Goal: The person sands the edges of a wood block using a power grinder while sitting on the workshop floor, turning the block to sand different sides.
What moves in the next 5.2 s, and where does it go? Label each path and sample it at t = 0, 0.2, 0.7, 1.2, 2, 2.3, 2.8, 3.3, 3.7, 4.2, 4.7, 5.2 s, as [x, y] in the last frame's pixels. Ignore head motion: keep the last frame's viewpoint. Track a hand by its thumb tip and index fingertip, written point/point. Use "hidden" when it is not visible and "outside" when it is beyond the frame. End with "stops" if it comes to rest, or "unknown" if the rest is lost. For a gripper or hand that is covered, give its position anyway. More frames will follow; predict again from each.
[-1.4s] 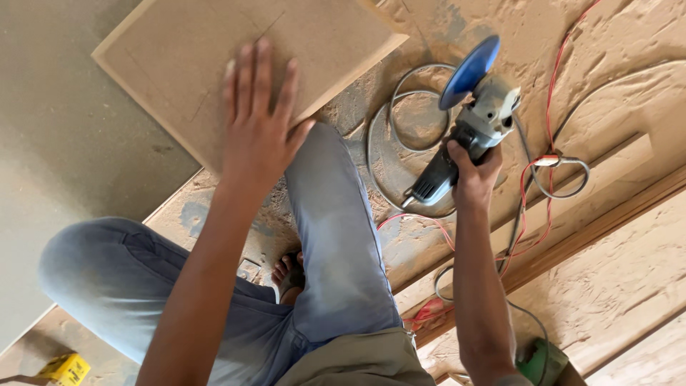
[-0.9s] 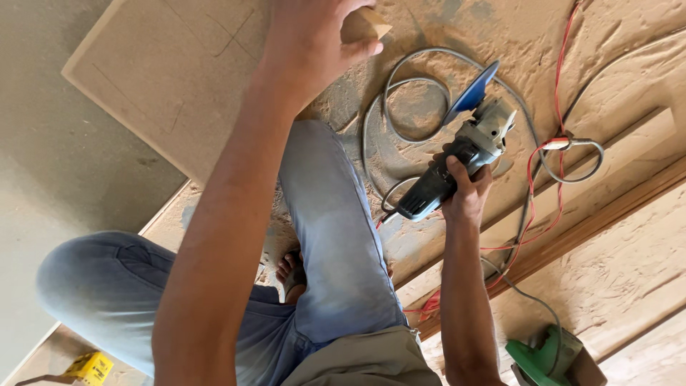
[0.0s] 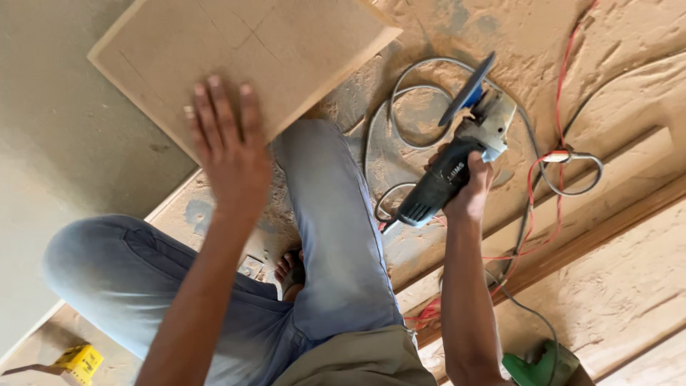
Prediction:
square wood block: [238, 45] [237, 45] [222, 93] [220, 97] [221, 94] [217, 90] [219, 93] [226, 96] [220, 92] [219, 94] [226, 57] [249, 49]
angle grinder with blue disc: [461, 152] [475, 154] [470, 183] [359, 175] [459, 122] [362, 167] [481, 110] [390, 146] [477, 118] [400, 144] [517, 142] [486, 164]
left hand: [249, 112]/[254, 70] [228, 143]/[225, 89] [218, 179]/[187, 115] [221, 182]/[188, 119] [218, 180]/[190, 117] [217, 177]/[186, 116] [216, 182]/[184, 122] [218, 191]/[189, 127] [217, 180]/[187, 124] [219, 179]/[192, 125] [260, 141]/[215, 88] [377, 60]/outside
right hand: [475, 155]/[457, 143] [491, 159]/[464, 151] [447, 201]/[463, 165] [360, 208]/[382, 176] [437, 153]/[473, 122] [373, 202]/[393, 163] [452, 144]/[498, 109] [394, 183]/[415, 149] [446, 158]/[488, 125] [398, 185]/[426, 153] [490, 162]/[528, 133] [470, 170]/[486, 156]

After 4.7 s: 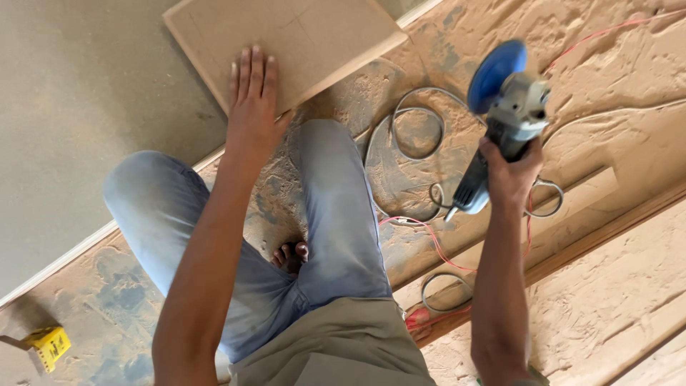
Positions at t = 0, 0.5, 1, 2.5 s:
square wood block: [287, 36] [301, 40] [272, 60] [175, 59]
angle grinder with blue disc: [504, 127] [478, 159] [456, 144] [455, 101]
left hand: [294, 115]/[274, 57] [395, 64]/[397, 8] [365, 50]/[373, 21] [53, 69]/[66, 84]
right hand: [484, 141]/[512, 122] [465, 163]/[478, 154] [444, 154]/[461, 142] [490, 93]/[447, 85]

